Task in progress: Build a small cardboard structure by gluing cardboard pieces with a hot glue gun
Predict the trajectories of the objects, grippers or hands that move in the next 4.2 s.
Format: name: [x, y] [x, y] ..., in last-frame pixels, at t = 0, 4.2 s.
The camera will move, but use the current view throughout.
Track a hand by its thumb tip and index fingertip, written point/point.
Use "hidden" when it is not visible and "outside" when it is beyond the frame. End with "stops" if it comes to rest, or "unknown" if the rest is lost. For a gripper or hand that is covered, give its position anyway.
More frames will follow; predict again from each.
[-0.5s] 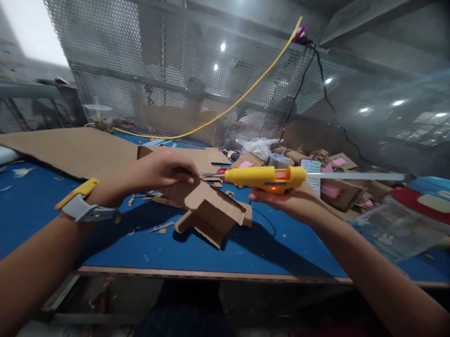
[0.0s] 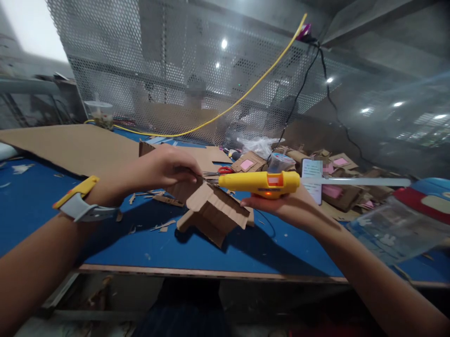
yellow hot glue gun: [262, 182] [287, 202]
right hand: [236, 197]/[243, 189] [263, 210]/[270, 209]

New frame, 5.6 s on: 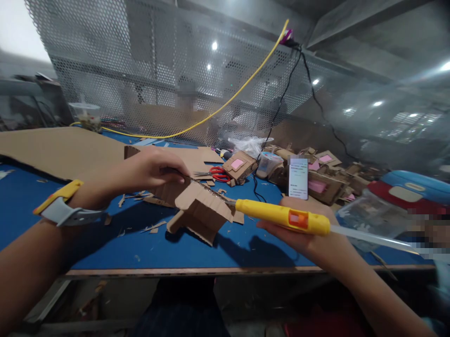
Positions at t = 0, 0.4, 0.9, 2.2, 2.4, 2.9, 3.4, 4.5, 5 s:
yellow hot glue gun: [283, 215] [290, 223] [294, 227] [233, 229] [231, 232] [241, 235] [255, 240] [291, 246] [276, 254]
cardboard panel with glued side tabs: [188, 201] [189, 202] [188, 201] [183, 228] [183, 229] [185, 227] [186, 226] stops
left hand: [182, 178]/[189, 184] [182, 179]/[189, 185] [182, 179]/[186, 184] [194, 205]/[186, 210] [193, 204]/[187, 209] [193, 204]/[186, 209] [195, 205]/[188, 208] [196, 201]/[185, 204] [196, 201]/[187, 203]
right hand: [256, 216]/[287, 230] [264, 223]/[293, 237] [268, 224]/[296, 239] [238, 215]/[241, 222] [235, 214]/[241, 223] [246, 216]/[252, 230] [261, 220]/[270, 238] [289, 228]/[295, 243] [285, 241]/[272, 234]

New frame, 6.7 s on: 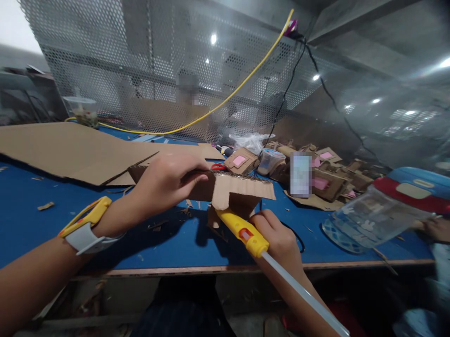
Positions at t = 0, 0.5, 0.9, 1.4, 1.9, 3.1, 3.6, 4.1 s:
yellow hot glue gun: [243, 230] [246, 229] [255, 228] [270, 233] [284, 235] [294, 241] [289, 211] [266, 194]
cardboard panel with glued side tabs: [209, 189] [208, 189] [208, 188] [207, 187] [205, 186] [190, 190] [179, 185] hidden
left hand: [205, 173]/[210, 176] [204, 173]/[207, 178] [203, 172]/[209, 177] [203, 173]/[208, 176] [201, 172]/[207, 174] [194, 165]/[190, 172] [188, 174]/[183, 174] unknown
right hand: [245, 223]/[246, 232] [251, 221]/[250, 231] [263, 222]/[262, 236] [273, 228]/[276, 241] [285, 231]/[290, 244] [282, 227]/[275, 225] [267, 211]/[275, 218] [254, 199]/[269, 214]

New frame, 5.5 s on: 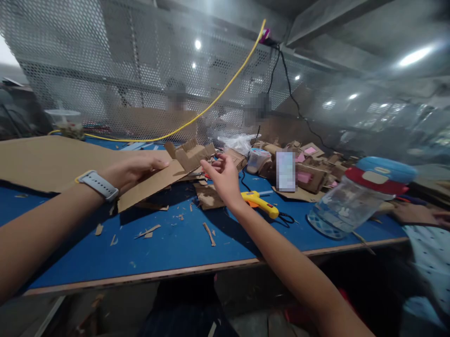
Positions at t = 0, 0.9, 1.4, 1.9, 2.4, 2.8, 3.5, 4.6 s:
small cardboard square: [209, 197] [209, 197] [209, 197] [209, 197] [209, 197] [209, 197] [209, 197] [193, 189]
right hand: [198, 159]/[213, 156] [206, 169]/[206, 165] [208, 168]/[206, 172] [208, 168]/[215, 171] [201, 166]/[207, 171] [196, 165]/[201, 172] [196, 165]/[203, 176] [193, 166]/[198, 171]

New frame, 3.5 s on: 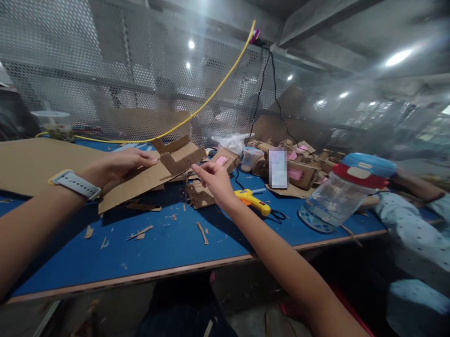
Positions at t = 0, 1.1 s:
small cardboard square: [200, 195] [185, 189]

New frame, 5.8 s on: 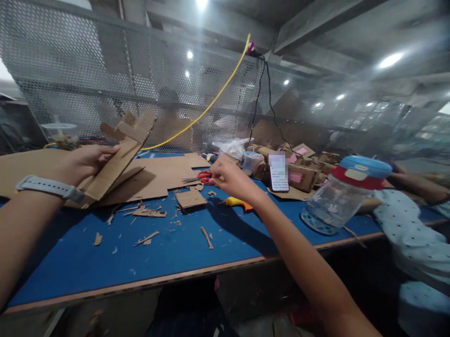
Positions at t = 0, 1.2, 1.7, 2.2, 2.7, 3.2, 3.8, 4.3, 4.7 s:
yellow hot glue gun: [237, 202] [262, 181] [262, 196] [250, 230] [238, 241] [236, 241] [237, 240] [238, 237] [240, 236]
cardboard panel with glued side tabs: hidden [159, 181] [166, 192] [162, 196] stops
right hand: [211, 178]/[214, 186] [253, 199]/[257, 199] [251, 206]/[249, 201] [257, 224]/[247, 210] [246, 230]/[239, 226] [242, 229]/[234, 225] [242, 228]/[234, 225] [245, 226]/[236, 222] [249, 225]/[240, 220]

